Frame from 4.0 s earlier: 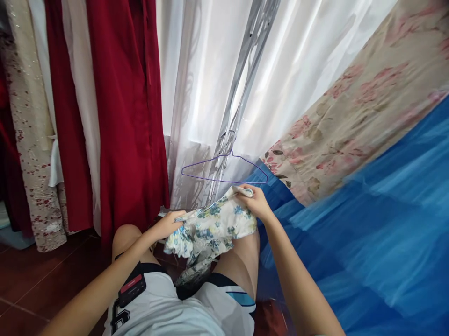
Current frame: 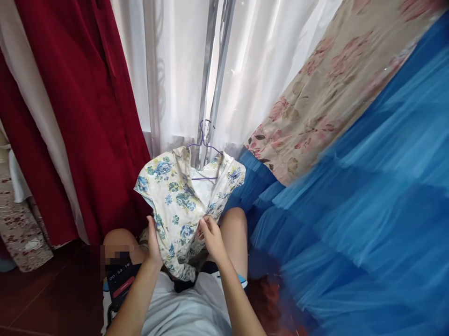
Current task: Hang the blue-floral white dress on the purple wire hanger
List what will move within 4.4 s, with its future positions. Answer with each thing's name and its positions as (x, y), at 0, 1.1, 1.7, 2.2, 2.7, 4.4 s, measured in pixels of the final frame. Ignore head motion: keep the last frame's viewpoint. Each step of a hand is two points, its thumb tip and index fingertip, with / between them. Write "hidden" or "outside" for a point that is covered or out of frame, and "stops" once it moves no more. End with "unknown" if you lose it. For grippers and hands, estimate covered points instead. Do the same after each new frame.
blue-floral white dress: (187, 207) (193, 203) (198, 204) (203, 197) (203, 216) (190, 212)
left hand: (166, 217)/(174, 211) (191, 242)/(194, 244) (206, 155)/(207, 158) (152, 166)/(156, 171) (184, 192)/(184, 200) unknown
right hand: (202, 221)/(200, 228) (202, 156)/(201, 163) (207, 164)/(210, 172) (218, 189)/(220, 196) (206, 217)/(206, 219) (219, 163)/(216, 159)

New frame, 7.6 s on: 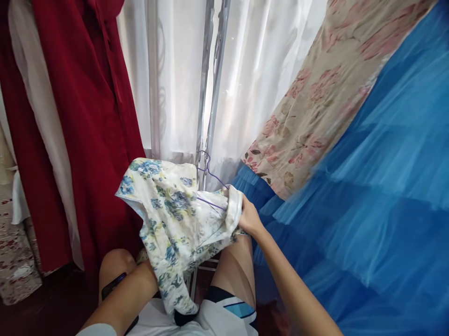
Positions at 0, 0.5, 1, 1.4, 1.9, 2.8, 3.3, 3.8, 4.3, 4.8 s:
blue-floral white dress: (175, 222) (189, 218) (192, 214) (189, 223) (192, 224) (205, 216) (197, 212) (201, 223) (201, 203) (216, 230)
purple wire hanger: (202, 182) (201, 169) (205, 165) (212, 172) stops
right hand: (228, 212)/(228, 194) (233, 194)/(236, 177) (237, 190)/(238, 174) (213, 235)/(216, 208) (200, 249)/(203, 262) (202, 250)/(204, 258) (213, 171)/(212, 173) (217, 181)/(217, 185) (222, 209)/(221, 212) (223, 243)/(221, 226)

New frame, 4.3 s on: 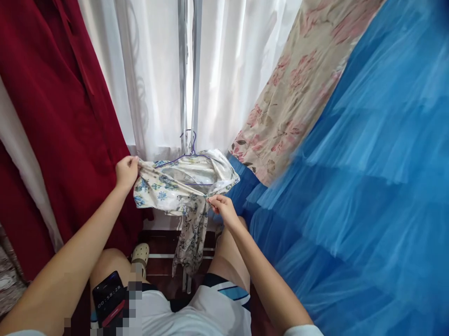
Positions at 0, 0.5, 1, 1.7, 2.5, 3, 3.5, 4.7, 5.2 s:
blue-floral white dress: (188, 196) (204, 220) (200, 263) (175, 217) (192, 208) (189, 212) (187, 217) hidden hidden
left hand: (141, 160)/(143, 163) (208, 204)/(210, 210) (194, 251)/(191, 257) (150, 176)/(153, 176) (165, 165)/(169, 171) unknown
right hand: (208, 199)/(208, 203) (211, 232)/(210, 216) (216, 230)/(206, 241) (203, 190)/(204, 184) (232, 174)/(228, 170) unknown

